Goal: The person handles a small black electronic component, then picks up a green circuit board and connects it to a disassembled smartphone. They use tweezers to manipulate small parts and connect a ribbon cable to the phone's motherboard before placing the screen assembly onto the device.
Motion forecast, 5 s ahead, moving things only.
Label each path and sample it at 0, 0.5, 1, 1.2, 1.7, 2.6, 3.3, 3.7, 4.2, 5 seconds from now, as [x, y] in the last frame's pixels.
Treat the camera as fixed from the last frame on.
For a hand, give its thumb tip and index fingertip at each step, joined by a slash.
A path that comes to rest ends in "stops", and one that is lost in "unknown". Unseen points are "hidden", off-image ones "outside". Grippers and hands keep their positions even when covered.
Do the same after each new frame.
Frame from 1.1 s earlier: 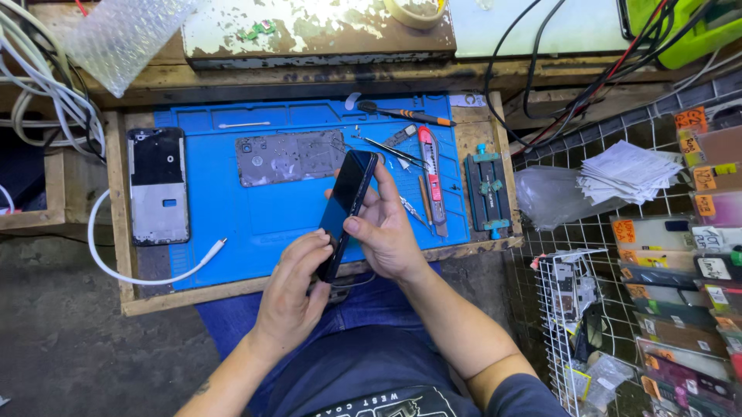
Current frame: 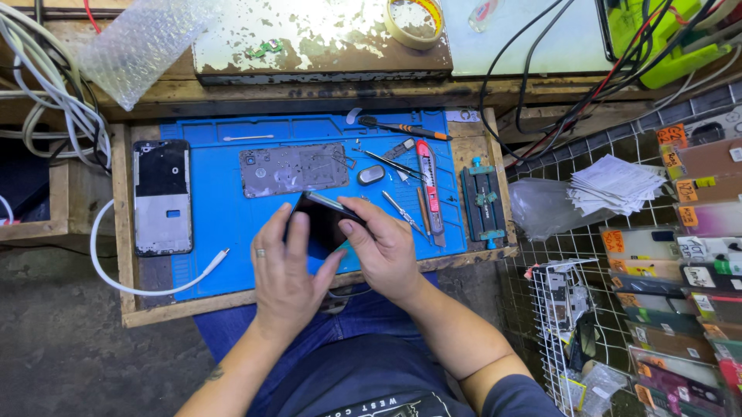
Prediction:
black smartphone with open back: [328, 220] [325, 237] [307, 238] [309, 250] [310, 254] [310, 256] [321, 255] [334, 262] [333, 268] [339, 267]
dark metal tweezers: [394, 164] [394, 164] [394, 164] [394, 164] [394, 164] [394, 164] [394, 164] [394, 164] [394, 164] [395, 182]
left hand: [337, 251]/[303, 211] [315, 249]/[308, 234] [278, 255]/[267, 240] [293, 268]/[282, 244] [296, 268]/[293, 253] [298, 268]/[294, 253] [296, 271]/[284, 247] [300, 292]/[296, 269] [301, 301]/[299, 290] [307, 306]/[307, 285]
right hand: [344, 225]/[341, 201] [344, 238]/[337, 219] [337, 250]/[327, 232] [341, 257]/[328, 239] [335, 256]/[328, 241] [339, 255]/[332, 248] [349, 270]/[341, 254] [347, 291]/[340, 275] [405, 184]/[403, 163] [415, 195]/[407, 178]

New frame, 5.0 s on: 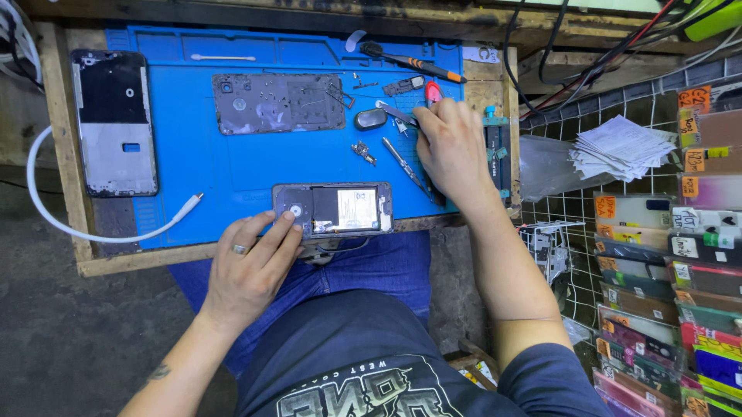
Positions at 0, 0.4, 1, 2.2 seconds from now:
black smartphone with open back: [333, 210] [331, 211] [331, 181] [327, 183]
dark metal tweezers: [402, 116] [426, 114] [424, 189] [378, 194]
left hand: [296, 250]/[296, 228] [293, 252]/[298, 237] [293, 206]/[289, 191] [294, 205]/[293, 189]
right hand: [423, 134]/[416, 113] [446, 130]/[441, 117] [395, 193]/[417, 179] [355, 198]/[370, 184]

